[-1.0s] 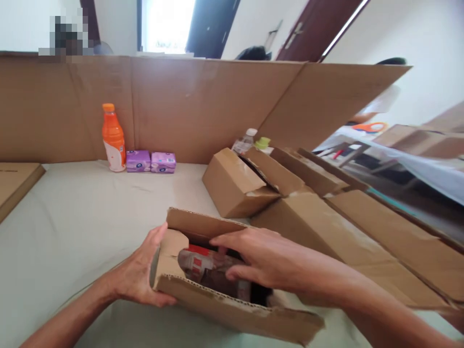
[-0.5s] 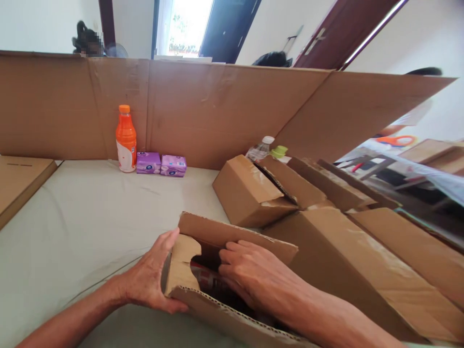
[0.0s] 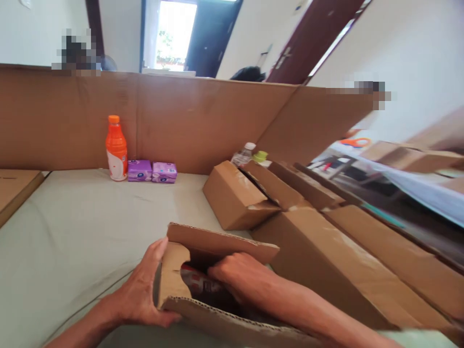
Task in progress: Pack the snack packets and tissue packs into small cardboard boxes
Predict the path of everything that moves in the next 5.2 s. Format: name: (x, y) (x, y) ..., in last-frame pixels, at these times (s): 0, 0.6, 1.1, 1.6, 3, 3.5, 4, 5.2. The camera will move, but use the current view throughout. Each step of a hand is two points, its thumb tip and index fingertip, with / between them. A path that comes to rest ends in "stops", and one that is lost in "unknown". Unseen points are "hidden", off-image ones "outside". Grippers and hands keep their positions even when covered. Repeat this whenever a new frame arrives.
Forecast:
small cardboard box: (221, 290) (306, 242) stops
small cardboard box: (238, 196) (238, 196) (241, 188) (244, 180) (236, 195) (243, 171) stops
small cardboard box: (330, 266) (330, 266) (330, 266) (330, 266) (330, 266) (330, 266) hidden (374, 252)
Three Squirrels nut pouch: (203, 285) outside (294, 179) (131, 186) (133, 178) stops
red-edged snack packet: hidden hidden hidden hidden (245, 169) (196, 177) (154, 184) (154, 184)
left hand: (181, 327)/(167, 239) (244, 238)/(234, 204) (207, 196)/(185, 155) (134, 186)/(132, 181) (229, 194)/(234, 191) (167, 205)/(168, 190) (261, 205)/(276, 191) (341, 229)/(357, 243)
right hand: (226, 279)/(219, 293) outside (335, 177)/(321, 187) (267, 161)/(263, 165) (249, 161)/(253, 163) unknown

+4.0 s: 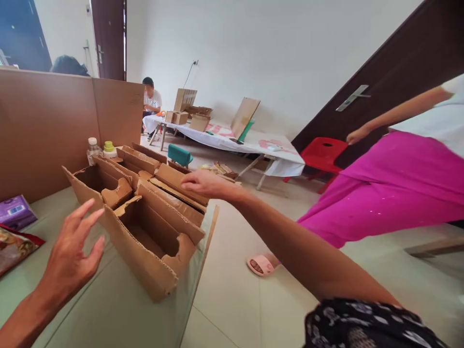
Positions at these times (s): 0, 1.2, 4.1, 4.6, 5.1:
small cardboard box: (127, 168) (127, 168) (123, 189) (126, 171) (126, 171)
small cardboard box: hidden (173, 211) (173, 202) stops
red-edged snack packet: hidden (164, 201) outside stops
red-edged snack packet: hidden hidden (90, 135) outside hidden
left hand: (100, 235)/(105, 212) (155, 210)/(166, 212) (90, 203)/(99, 192) unknown

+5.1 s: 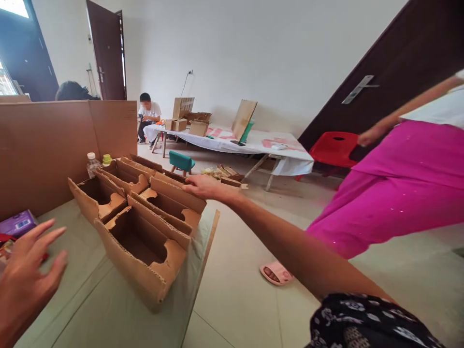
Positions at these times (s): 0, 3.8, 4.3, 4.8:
small cardboard box: (185, 186) hidden hidden (164, 238)
left hand: (70, 254)/(68, 229) outside outside outside
right hand: (184, 187)/(185, 187) (124, 177)/(125, 171) unknown

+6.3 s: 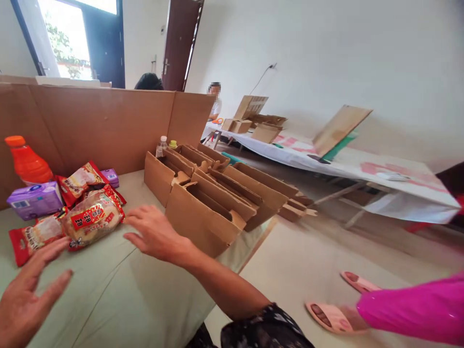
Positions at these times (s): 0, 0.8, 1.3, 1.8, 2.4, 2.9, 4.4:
small cardboard box: (204, 215) (91, 290) (88, 287) (78, 270) (76, 278) (82, 292) (80, 277)
large rice cracker bag: (93, 217) (93, 217) (93, 217) (93, 217) (114, 138) (83, 276) hidden
right hand: (125, 234)/(125, 223) (125, 326)/(113, 321) (133, 286)/(136, 277) (102, 208)/(94, 203) (121, 165)/(119, 165) (100, 257)/(106, 262) (131, 283)/(111, 254)

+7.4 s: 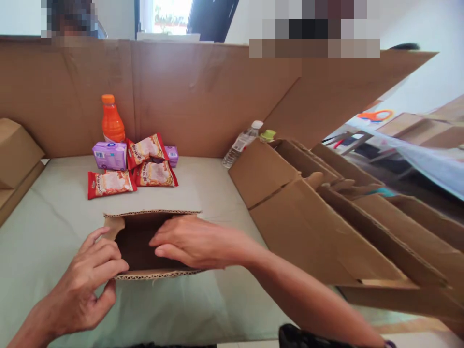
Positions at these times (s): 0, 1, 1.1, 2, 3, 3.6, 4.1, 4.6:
small cardboard box: (152, 246) (153, 235) (156, 231) (153, 240) (160, 228) (158, 227) (165, 232) (72, 238)
red-edged snack packet: (147, 150) (142, 151) (140, 152) (149, 229) (159, 232) (159, 232) hidden hidden
left hand: (109, 274)/(127, 276) (101, 252)/(116, 253) (102, 252)/(116, 253) (112, 253)/(123, 255) (118, 246)/(124, 227) (122, 232)/(111, 207) (127, 249)/(135, 223) (39, 289)/(36, 259)
right hand: (154, 254)/(158, 256) (153, 145)/(146, 144) (144, 143)/(139, 141) (175, 232)/(176, 238) (195, 208)/(183, 202) (214, 231)/(206, 191) (205, 256)/(193, 226) (127, 221)/(122, 196)

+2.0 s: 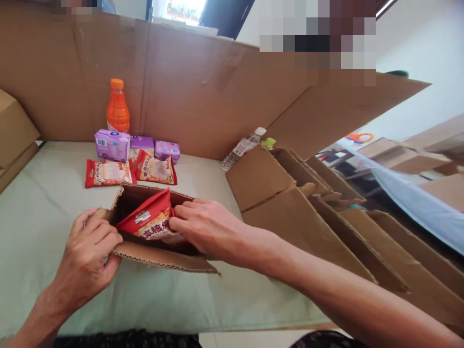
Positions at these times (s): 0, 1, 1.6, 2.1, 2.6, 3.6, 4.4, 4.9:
small cardboard box: (156, 232) (164, 221) (160, 221) (166, 226) (78, 225) hidden hidden hidden
small cardboard box: (261, 176) (261, 176) (261, 176) (261, 176) (261, 176) (261, 176) (151, 224) (155, 217)
red-edged snack packet: (151, 220) (162, 224) (162, 224) hidden hidden hidden hidden hidden
left hand: (113, 242)/(124, 245) (118, 236)/(126, 217) (122, 222)/(112, 196) (127, 239)/(135, 214) (31, 275)/(29, 245) unknown
right hand: (177, 226)/(177, 231) (201, 203)/(187, 197) (220, 227)/(214, 188) (203, 250)/(194, 221) (128, 211)/(124, 185) (218, 176)/(222, 159) (199, 232)/(194, 242) (169, 155)/(166, 150)

